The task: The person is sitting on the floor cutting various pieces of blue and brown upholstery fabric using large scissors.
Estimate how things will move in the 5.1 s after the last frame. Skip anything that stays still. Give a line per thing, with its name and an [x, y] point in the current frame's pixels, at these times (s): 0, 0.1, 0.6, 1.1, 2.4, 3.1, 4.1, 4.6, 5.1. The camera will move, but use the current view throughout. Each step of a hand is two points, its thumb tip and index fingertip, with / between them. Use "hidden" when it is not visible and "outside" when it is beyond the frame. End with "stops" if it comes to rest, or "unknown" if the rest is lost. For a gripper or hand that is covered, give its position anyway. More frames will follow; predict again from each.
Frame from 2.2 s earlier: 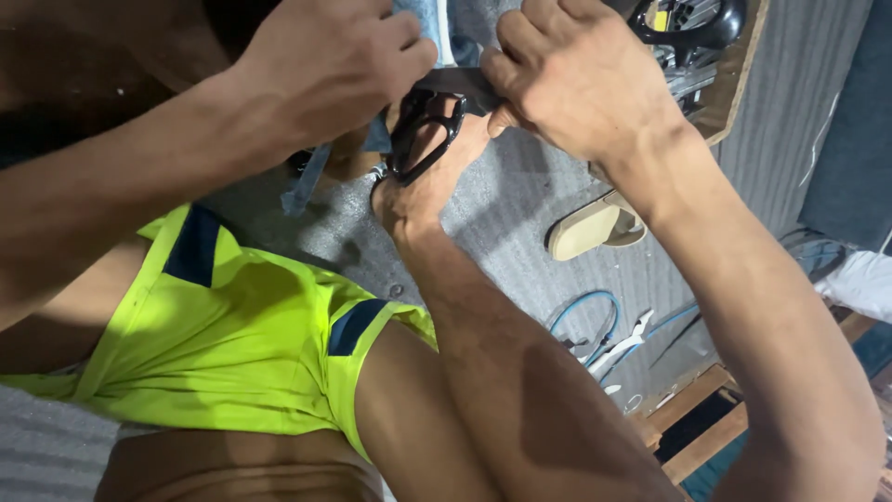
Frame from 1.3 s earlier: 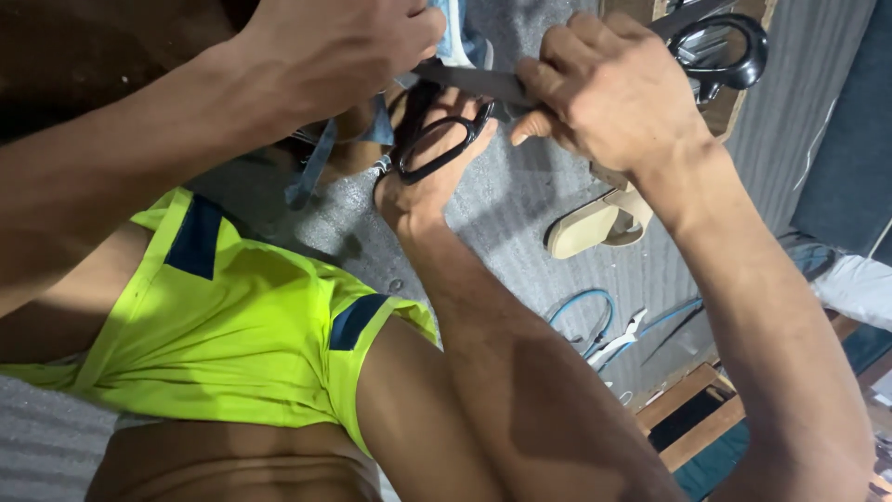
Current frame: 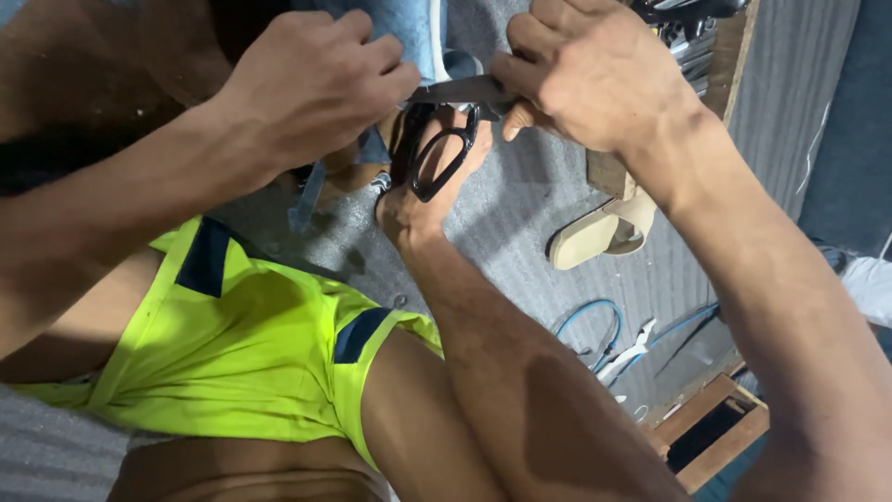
large black-handled scissors: [551, 84] [553, 84] [545, 84] [487, 75] [527, 46] [488, 58] [477, 64] [483, 52] [557, 90]
blue and brown upholstery fabric with white piping: [397, 49] [397, 40] [395, 49] [366, 50] [335, 64] [306, 67] [291, 69] [277, 72] [307, 64]
left hand: [379, 95]/[379, 81] [377, 96]/[377, 82] [376, 97]/[380, 81] [320, 107]/[324, 80] [270, 55]/[248, 38] [273, 86]/[218, 79] [240, 57]/[213, 54] [213, 72]/[218, 53] [216, 39]/[191, 11]
right hand: [507, 130]/[514, 71] [505, 134]/[513, 74] [500, 126]/[505, 71] [461, 100]/[461, 68] [499, 74]/[496, 29] [460, 80]/[469, 48] [456, 89]/[445, 52] [448, 77]/[459, 41] [516, 135]/[512, 79]

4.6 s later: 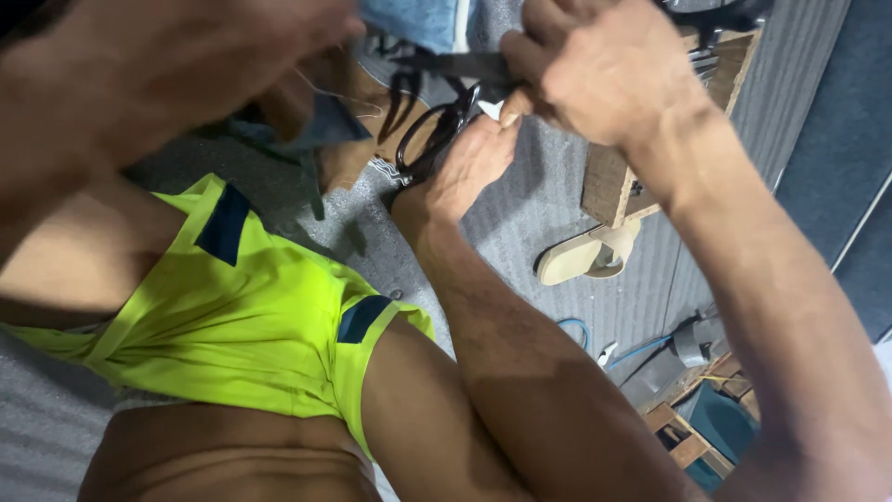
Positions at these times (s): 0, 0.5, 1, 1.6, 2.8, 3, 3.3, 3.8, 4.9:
large black-handled scissors: [555, 72] [620, 117] [602, 112] [596, 91] [554, 92] [539, 84] [576, 84] [549, 94] [568, 75]
blue and brown upholstery fabric with white piping: [383, 56] [387, 52] [430, 24] [422, 21] [400, 14] [399, 19] [401, 18] [419, 31] [419, 38]
left hand: [329, 45]/[333, 28] [310, 12]/outside [437, 40]/[435, 24] [455, 45]/[453, 38] [429, 81]/[425, 75] [430, 73]/[419, 73] [409, 65]/[398, 68] [407, 65]/[389, 68] [415, 61]/[401, 59]
right hand: [517, 89]/[537, 59] [574, 151]/[584, 101] [556, 148]/[572, 97] [549, 128]/[569, 79] [514, 117]/[529, 71] [506, 107]/[516, 64] [524, 124]/[547, 64] [524, 113]/[521, 67] [530, 105]/[554, 61]

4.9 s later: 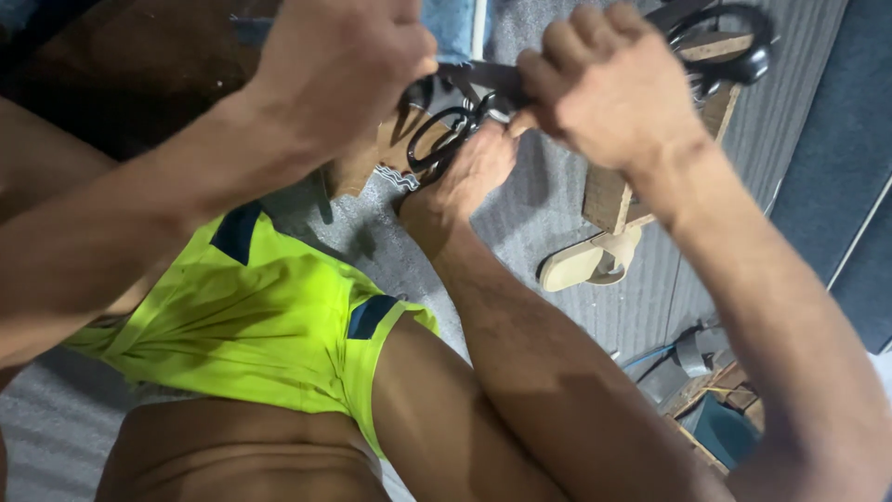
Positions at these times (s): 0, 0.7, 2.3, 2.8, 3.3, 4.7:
large black-handled scissors: [564, 84] [535, 83] [550, 57] [553, 52] [619, 126] [539, 219]
blue and brown upholstery fabric with white piping: [425, 49] [426, 53] hidden hidden [375, 43] [480, 38]
left hand: [421, 70]/[408, 68] [409, 55]/[392, 50] unknown
right hand: [530, 112]/[551, 71] [516, 93]/[520, 64] [505, 96]/[523, 34] [503, 91]/[527, 31] [564, 149]/[608, 108] [522, 142]/[534, 153]

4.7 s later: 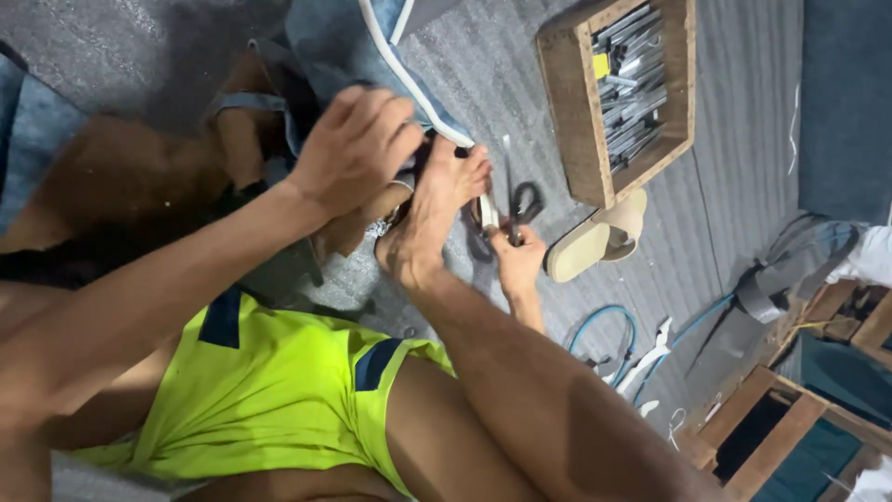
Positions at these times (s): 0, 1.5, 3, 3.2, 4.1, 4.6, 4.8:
large black-handled scissors: [507, 223] [478, 259] [399, 221] [410, 203] [411, 218] [414, 219] [406, 217]
blue and brown upholstery fabric with white piping: [355, 84] [389, 192] [456, 172] [447, 171] [387, 145] [391, 137] [409, 139]
left hand: [403, 140]/[408, 121] [417, 228]/[391, 229] [457, 220]/[436, 226] [446, 226]/[425, 227] [360, 171]/[356, 152] [440, 168]/[424, 150] [431, 179]/[412, 171]
right hand: [463, 154]/[482, 158] [455, 252]/[437, 247] [389, 219]/[382, 214] [400, 204]/[398, 191] [403, 215]/[387, 216] [403, 218]/[389, 215] [395, 215]/[378, 215]

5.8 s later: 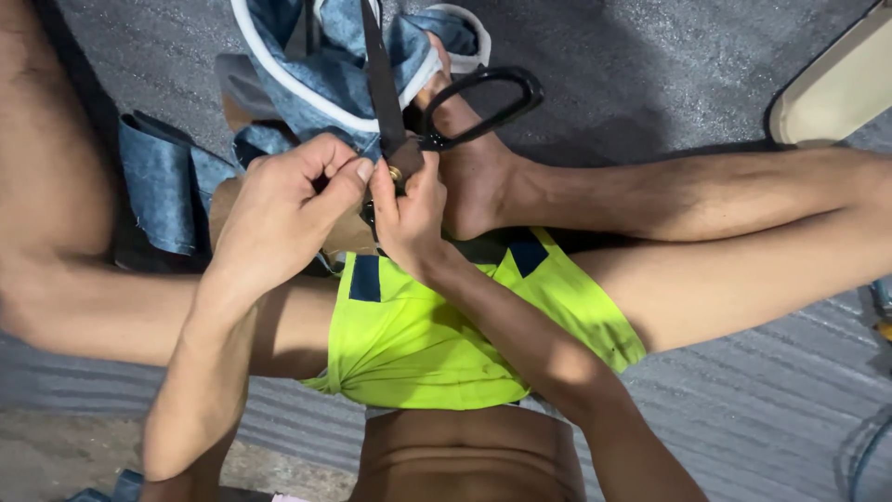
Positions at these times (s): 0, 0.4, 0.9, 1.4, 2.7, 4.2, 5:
large black-handled scissors: [401, 159] [398, 171] [393, 168] [390, 185] [403, 196] [369, 150] [378, 168]
blue and brown upholstery fabric with white piping: [323, 112] [323, 116] [319, 120] [317, 127] [305, 137] [281, 121] [245, 142]
left hand: [363, 168]/[350, 178] [354, 171]/[346, 186] [345, 182]/[332, 191] [333, 190]/[325, 199] [282, 184]/[291, 202] [234, 177]/[217, 191] [291, 134]/[289, 152]
right hand: [376, 163]/[399, 140] [370, 179]/[390, 155] [367, 172]/[385, 148] [361, 187]/[373, 179] [375, 195]/[378, 189] [335, 163]/[352, 143] [359, 203]/[342, 161]

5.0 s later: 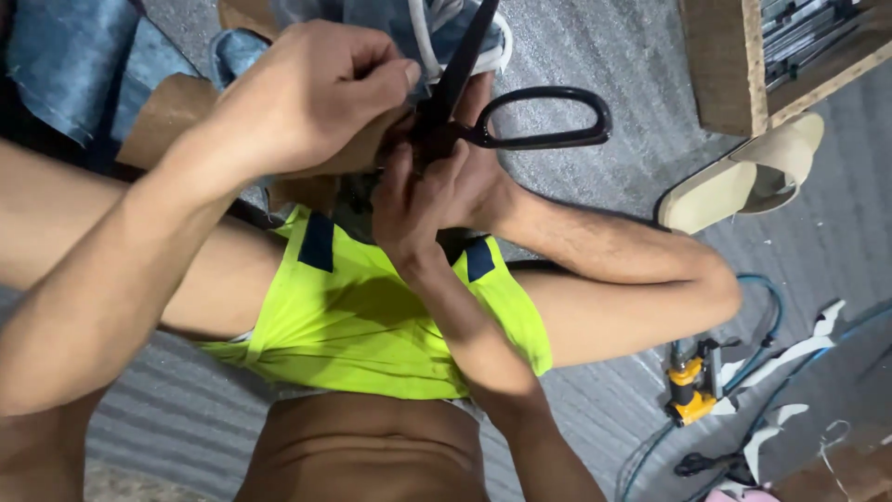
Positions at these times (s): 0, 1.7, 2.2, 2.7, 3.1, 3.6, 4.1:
large black-handled scissors: [439, 137] [645, 205] [608, 217] [554, 59] outside outside outside
blue and brown upholstery fabric with white piping: [348, 56] hidden [331, 24] [317, 82] [297, 79] [219, 60] [185, 64]
right hand: [402, 163]/[407, 117] outside [580, 229]/[582, 166] [529, 97]/[466, 29] [527, 52]/outside [423, 40]/outside [504, 40]/outside

